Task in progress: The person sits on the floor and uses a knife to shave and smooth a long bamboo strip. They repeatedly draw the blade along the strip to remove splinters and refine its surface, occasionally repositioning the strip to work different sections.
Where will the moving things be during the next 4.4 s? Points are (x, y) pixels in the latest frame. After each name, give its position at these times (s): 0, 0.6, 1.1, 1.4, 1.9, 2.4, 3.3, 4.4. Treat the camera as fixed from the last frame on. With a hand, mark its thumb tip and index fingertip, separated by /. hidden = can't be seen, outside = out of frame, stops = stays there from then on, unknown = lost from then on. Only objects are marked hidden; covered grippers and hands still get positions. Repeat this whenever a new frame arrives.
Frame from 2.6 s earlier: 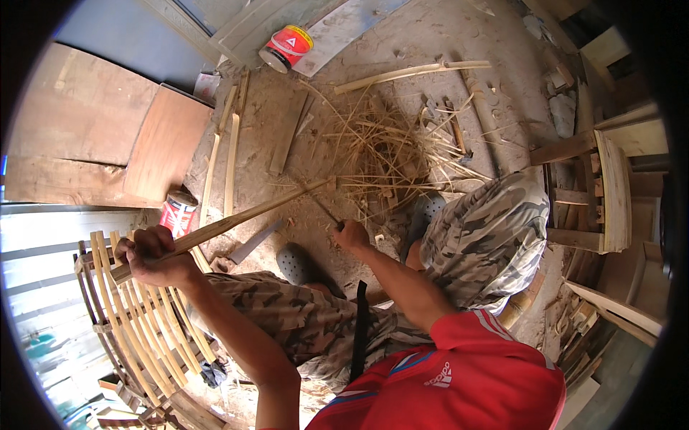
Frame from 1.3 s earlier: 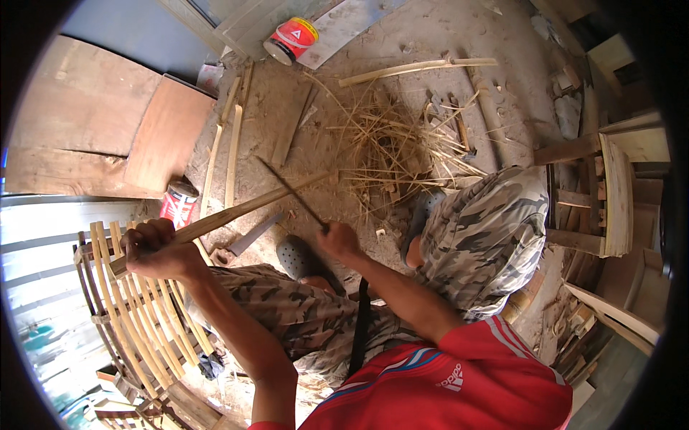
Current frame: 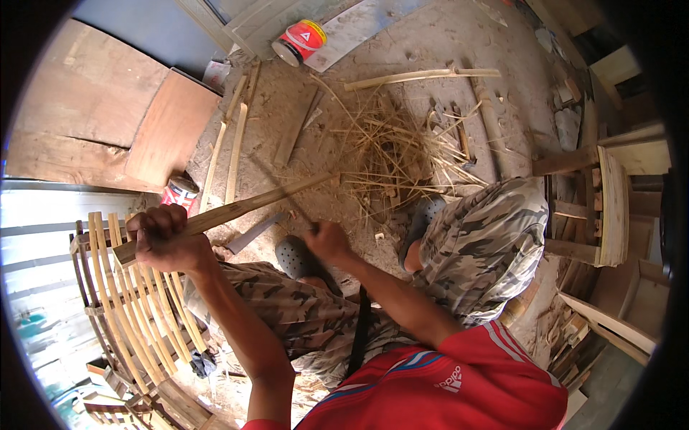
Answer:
long dark knife: (286, 195) (314, 193) (337, 199) (269, 199) (343, 203) (227, 204) (253, 193) (335, 196)
left hand: (136, 230)/(151, 225) (137, 225)/(151, 228) (128, 228)/(147, 224) (128, 227)/(143, 224) (115, 244)/(136, 202) (114, 253)/(142, 224) (114, 247)/(144, 222) (113, 244)/(142, 224)
right hand: (306, 231)/(314, 232) (328, 227)/(335, 231) (343, 233)/(351, 235) (302, 231)/(310, 230) (341, 230)/(347, 241) (272, 235)/(282, 229) (293, 227)/(300, 224) (338, 224)/(346, 232)

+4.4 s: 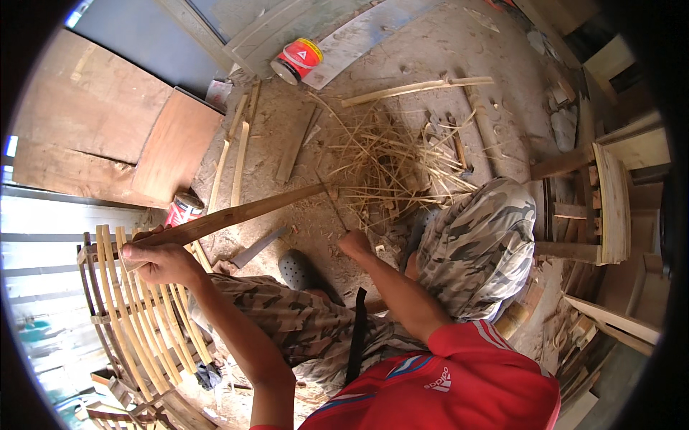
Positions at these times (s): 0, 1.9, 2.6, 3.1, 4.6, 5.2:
long dark knife: (336, 210) (323, 230) (325, 243) (362, 224) (380, 227) (369, 225)
narrow bamboo strip: (229, 217) (195, 315) (220, 326) (218, 292) stops
wide bamboo strip: (239, 164) (239, 164) (239, 164) (239, 164) (260, 156) (249, 169)
left hand: (123, 248)/(150, 232) (192, 343)/(197, 337) (244, 335)/(243, 332) (324, 238)/(314, 238) (273, 209)/(263, 208) (259, 221)/(255, 217)
right hand: (339, 237)/(348, 245) (321, 252)/(327, 256) (329, 256)/(337, 258) (364, 242)/(369, 250) (391, 251)/(399, 260) (373, 247)/(378, 254)

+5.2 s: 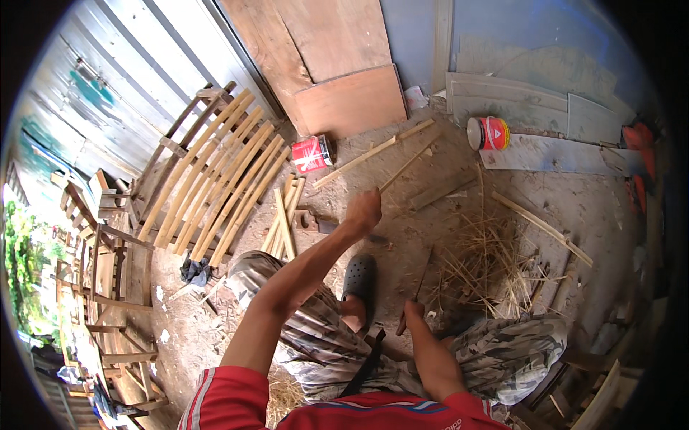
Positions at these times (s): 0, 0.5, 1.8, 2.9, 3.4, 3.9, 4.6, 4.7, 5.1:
long dark knife: (420, 285) (419, 285) (419, 211) (419, 237) (421, 237) (407, 213) (432, 238) (434, 245) (438, 207)
wide bamboo strip: (401, 170) (392, 193) (461, 197) (470, 167) (483, 208) (464, 206) (462, 196) (461, 195) (446, 137)
left hand: (374, 203)/(374, 199) (375, 161)/(368, 154) (426, 155)/(409, 155) (396, 166)/(378, 165) (418, 210)/(394, 198) (416, 181)/(401, 176) (418, 153)/(406, 158) (422, 146)/(410, 150) (460, 138)/(457, 142)
right hand: (407, 302)/(405, 310) (407, 296)/(404, 304) (412, 256)/(414, 271) (410, 275)/(411, 280) (410, 274)/(410, 280) (406, 265)/(408, 272) (418, 277)/(418, 289) (413, 273)/(414, 284) (424, 256)/(424, 270)

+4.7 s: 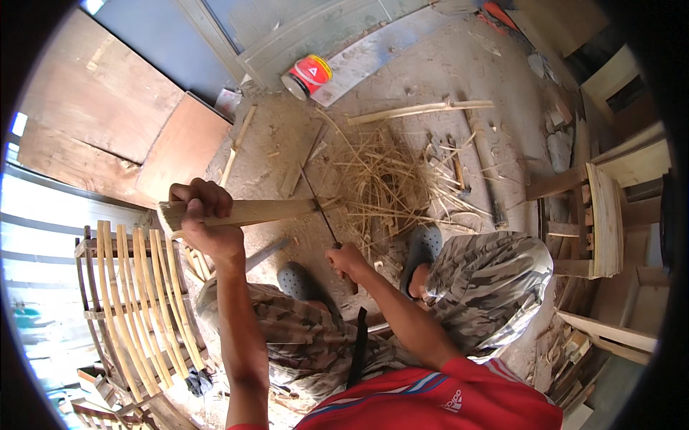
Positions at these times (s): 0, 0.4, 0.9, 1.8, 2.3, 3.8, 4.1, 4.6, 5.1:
long dark knife: (324, 216) (295, 188) (332, 206) (291, 195) (325, 209) (305, 206) (240, 204) (248, 215) (275, 219)
wide bamboo strip: (254, 212) (204, 167) (239, 158) (256, 177) (258, 185) (272, 194) (275, 201) (263, 209) (269, 213)
left hand: (194, 196)/(193, 203) (221, 148)/(226, 150) (240, 133)/(238, 138) (210, 147)/(207, 157) (207, 155)/(203, 166) (194, 198)/(190, 198) (198, 209)/(194, 209) (193, 213)/(191, 214) (203, 221)/(198, 224)
right hand: (328, 253)/(337, 262) (319, 240)/(330, 249) (340, 243)/(350, 251) (311, 246)/(320, 254) (325, 246)/(329, 254) (312, 245)/(317, 252) (287, 249)/(296, 253) (295, 259)/(304, 258) (309, 256)/(316, 259)

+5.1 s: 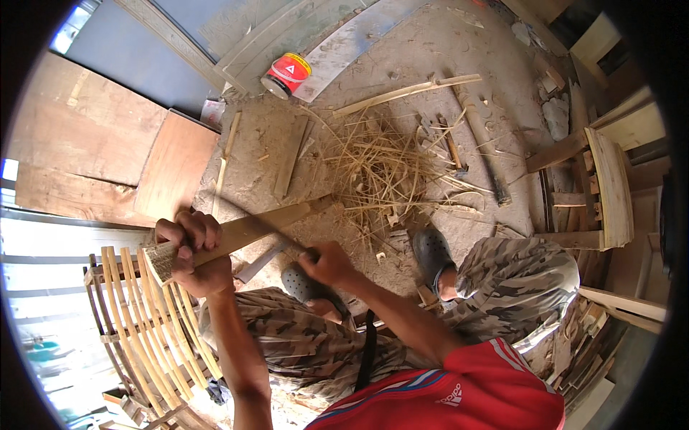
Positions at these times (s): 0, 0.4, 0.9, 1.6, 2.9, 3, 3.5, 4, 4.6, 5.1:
long dark knife: (267, 226) (239, 228) (306, 226) (260, 225) (284, 219) (254, 218) (308, 220) (255, 224) (285, 224) (335, 228)
wide bamboo strip: (245, 230) (241, 234) (245, 233) (236, 240) (234, 213) (232, 213) (241, 218) (236, 212) (238, 218) (243, 219)
left hand: (182, 250)/(180, 251) (180, 257)/(179, 255) (174, 255)/(175, 255) (171, 260)/(172, 259) (165, 217)/(165, 223) (164, 215)/(164, 221) (155, 226)/(159, 227) (159, 216)/(159, 222) (154, 229)/(157, 230) (149, 225)/(154, 224)
right hand: (305, 259)/(313, 261) (295, 261)/(304, 262) (314, 252)/(322, 252) (298, 259)/(312, 261) (312, 258)/(323, 261) (300, 259)/(309, 261) (322, 259)/(332, 266) (304, 257)/(312, 260) (315, 256)/(322, 257) (335, 252)/(344, 259)

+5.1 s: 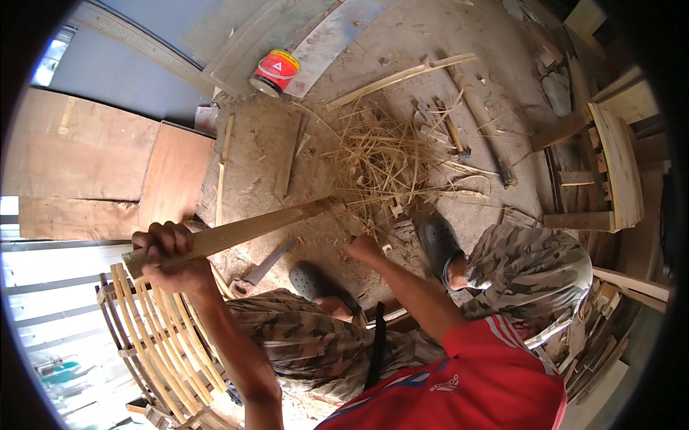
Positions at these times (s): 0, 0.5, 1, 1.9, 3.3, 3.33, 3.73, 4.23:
long dark knife: (340, 221) (341, 225) (294, 212) (307, 211) (355, 227) (350, 229) (359, 226) (274, 217)
left hand: (147, 250)/(152, 248) (142, 253)/(154, 251) (153, 247)/(156, 248) (143, 261)/(153, 258) (143, 247)/(150, 248) (143, 252)/(149, 253) (144, 248)/(152, 246) (150, 266)/(155, 263)
right hand: (341, 245)/(351, 251) (351, 250)/(361, 256) (325, 246)/(337, 249) (326, 248)/(334, 251) (359, 254)/(365, 260) (358, 257)/(365, 262) (356, 252)/(364, 257) (310, 247)/(319, 249)

